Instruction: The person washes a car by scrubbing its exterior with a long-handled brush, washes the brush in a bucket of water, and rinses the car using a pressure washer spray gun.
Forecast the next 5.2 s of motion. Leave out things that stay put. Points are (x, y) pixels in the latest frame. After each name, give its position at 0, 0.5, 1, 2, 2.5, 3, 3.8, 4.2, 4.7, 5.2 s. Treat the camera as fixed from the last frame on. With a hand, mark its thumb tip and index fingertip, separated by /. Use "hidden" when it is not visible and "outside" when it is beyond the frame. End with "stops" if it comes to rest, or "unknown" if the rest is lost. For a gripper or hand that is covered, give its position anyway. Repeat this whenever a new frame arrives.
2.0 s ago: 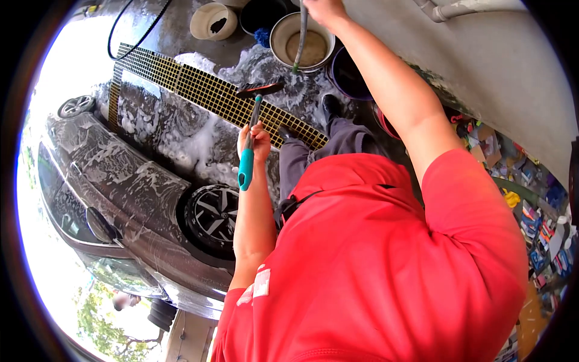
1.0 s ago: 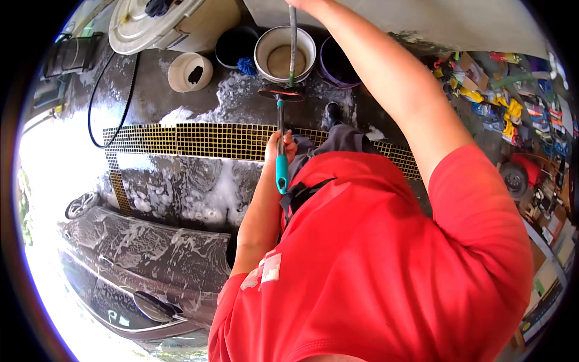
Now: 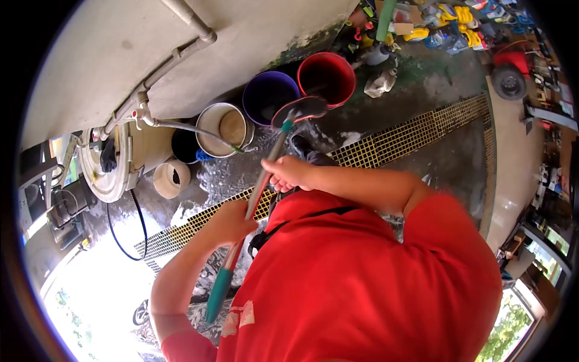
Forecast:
long-handled brush with teal grip: (255, 199) (310, 106) (275, 84) (246, 113) stops
black pressure washer spray gun: hidden hidden hidden (102, 136) (102, 136) (102, 136) (102, 136) (102, 136) (103, 135) (91, 153)
black pressure washer hose: (138, 259) (138, 259) (138, 259) (138, 259) (138, 259) (138, 259) (138, 259) (138, 259) (138, 259) (63, 158)
left hand: (253, 223)/(247, 218) (278, 124)/(276, 104) (282, 275)/(279, 274) (281, 271)/(282, 269) (279, 278)/(279, 275) (210, 288)/(211, 286) (146, 283)/(148, 281) (106, 256)/(107, 254) (90, 235)/(91, 232) (69, 174)/(70, 165)
right hand: (265, 160)/(272, 179) (324, 77)/(324, 79) (276, 76)/(273, 80) (265, 182)/(267, 178) (215, 219)/(214, 211) (155, 220)/(156, 214) (94, 198)/(96, 199) (85, 172)/(88, 173) (98, 139)/(102, 140) (86, 154)/(88, 156)

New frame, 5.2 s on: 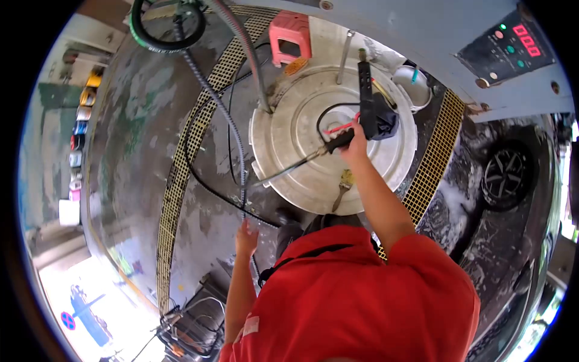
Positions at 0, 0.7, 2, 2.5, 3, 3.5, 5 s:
black pressure washer spray gun: (365, 113) (362, 313) outside outside outside outside outside
black pressure washer hose: (244, 195) (268, 252) (324, 358) outside outside outside outside
left hand: (258, 230)/(247, 218) (221, 204)/(222, 200) (283, 336)/(270, 333) outside outside outside outside
right hand: (353, 121)/(351, 127) (331, 329)/(350, 308) outside outside outside outside outside

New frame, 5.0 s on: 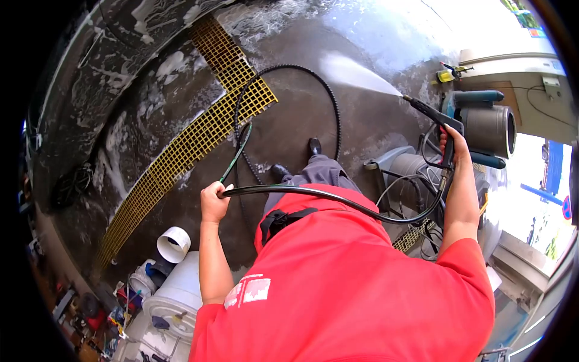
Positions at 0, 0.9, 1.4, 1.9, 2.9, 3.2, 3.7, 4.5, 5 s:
black pressure washer spray gun: (443, 123) (451, 55) (408, 0) outside outside outside outside outside outside
black pressure washer hose: (312, 192) (354, 77) (365, 47) (366, 37) (372, 42) (369, 43) (372, 46) (377, 41) (381, 36)
left hand: (232, 186)/(220, 195) (234, 109)/(228, 116) (253, 77)/(245, 81) (263, 119)/(252, 128) (280, 112)/(268, 120) (282, 119)/(272, 126) (284, 115)/(273, 121) (283, 112)/(274, 116) (288, 106)/(278, 110)
right hand: (447, 124)/(444, 132) (448, 52)/(448, 57) (407, 4)/(410, 9) outside outside outside outside outside outside

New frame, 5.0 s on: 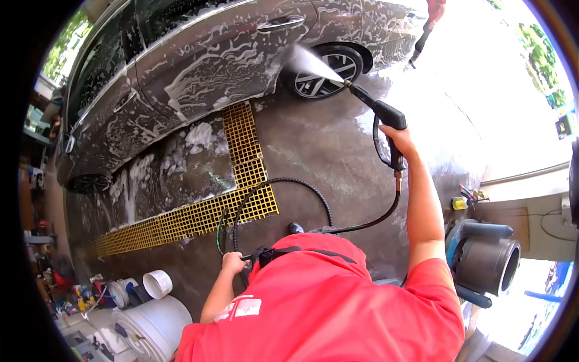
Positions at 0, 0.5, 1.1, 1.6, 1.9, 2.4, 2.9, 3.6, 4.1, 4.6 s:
black pressure washer spray gun: (386, 114) (365, 104) (348, 77) (356, 41) (322, 51) (255, 112) (233, 140) (177, 227) (134, 230) (117, 82)
black pressure washer hose: (344, 230) (343, 231) (342, 228) (340, 226) (342, 227) (332, 237) (302, 252) (260, 273) (226, 279) (203, 292)
left hand: (249, 262)/(242, 262) (254, 258)/(246, 257) (260, 254)/(253, 251) (263, 251)/(255, 247) (267, 247)/(259, 244) (261, 254)/(253, 252) (240, 275)/(234, 274) (223, 294)/(220, 293) (218, 305)/(216, 304) (203, 297)/(200, 298)
right hand: (381, 129)/(386, 131) (362, 120)/(369, 119) (350, 97)/(355, 93) (359, 63)/(362, 60) (330, 82)/(332, 72) (267, 134)/(259, 110) (237, 154)/(246, 149) (188, 240)/(177, 219) (142, 240)/(135, 223) (116, 85)/(127, 83)

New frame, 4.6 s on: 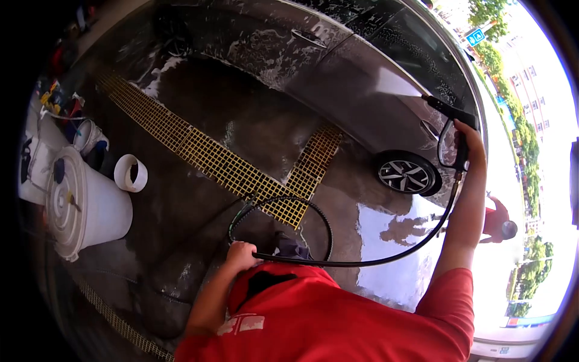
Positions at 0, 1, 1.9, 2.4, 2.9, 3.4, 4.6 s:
black pressure washer spray gun: (455, 118) (506, 79) (427, 12) (414, 18) (403, 39) (366, 59) (326, 63)
black pressure washer hose: (362, 264) (398, 215) (397, 165) (386, 159) (371, 168) (350, 178) (312, 177)
left hand: (261, 258)/(252, 255) (291, 210)/(281, 206) (293, 187)/(283, 185) (287, 181)/(277, 176) (272, 179)/(262, 175) (260, 182)/(251, 179) (230, 193)/(225, 193)
right hand: (456, 121)/(457, 129) (512, 94)/(507, 94) (434, 26)/(434, 25) (420, 32)/(421, 30) (409, 50)/(411, 51) (368, 71)/(372, 69) (327, 77)/(329, 58)

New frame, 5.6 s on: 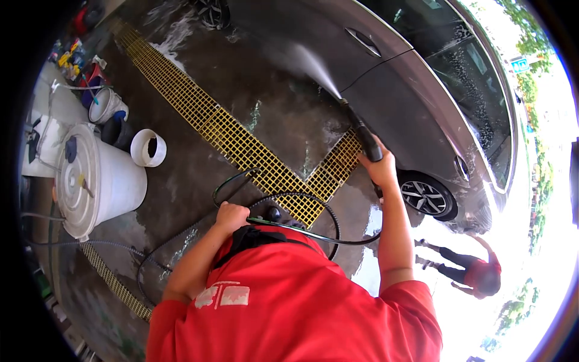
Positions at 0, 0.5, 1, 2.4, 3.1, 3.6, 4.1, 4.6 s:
black pressure washer spray gun: (365, 139) (398, 140) (378, 138) (420, 245) (418, 249) (417, 247) (447, 263) (449, 270)
black pressure washer hose: (326, 238) (340, 242) (333, 239) (336, 274) (346, 267) (345, 270) (350, 282) (356, 282)
left hand: (250, 226)/(243, 220) (257, 223)/(250, 218) (258, 229)/(250, 224) (277, 226)/(272, 216) (292, 219)/(286, 208) stops
right hand: (361, 154)/(371, 134) (393, 161)/(404, 135) (375, 169)/(388, 133) (410, 254)/(417, 249) (407, 260)/(422, 248) (405, 262)/(420, 247) (436, 274)/(438, 274) (434, 285)/(439, 280)

